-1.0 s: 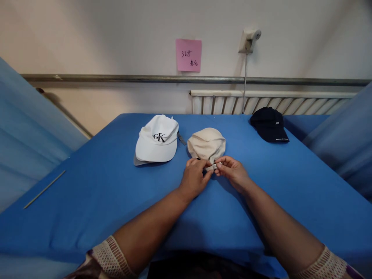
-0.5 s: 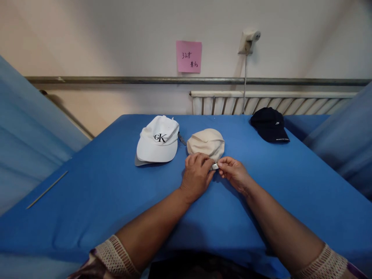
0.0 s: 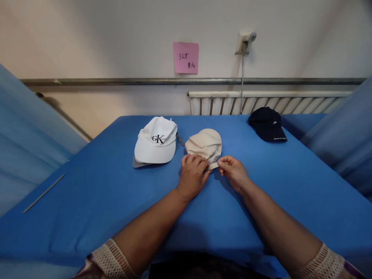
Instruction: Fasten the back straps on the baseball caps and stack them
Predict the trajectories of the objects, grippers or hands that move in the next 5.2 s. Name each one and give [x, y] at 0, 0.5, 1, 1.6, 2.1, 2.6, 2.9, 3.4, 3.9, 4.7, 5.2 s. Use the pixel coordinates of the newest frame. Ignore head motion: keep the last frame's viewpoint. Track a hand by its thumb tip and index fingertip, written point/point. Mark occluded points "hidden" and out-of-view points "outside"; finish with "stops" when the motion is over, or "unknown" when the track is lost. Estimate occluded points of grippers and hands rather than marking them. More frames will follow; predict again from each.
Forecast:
left hand: [210, 170]/[211, 167] [210, 170]/[210, 165] [198, 157]/[194, 151] [196, 157]/[197, 155] [203, 160]/[195, 150] [197, 157]/[194, 158] [196, 160]/[194, 151] [209, 169]/[209, 163] stops
right hand: [217, 161]/[219, 163] [215, 163]/[213, 164] [222, 160]/[223, 157] [226, 156]/[227, 154] [218, 161]/[217, 154] [216, 161]/[214, 158] [219, 163]/[215, 160] [217, 164]/[215, 159] [214, 166]/[214, 161] [212, 168]/[211, 165] [210, 166]/[212, 166]

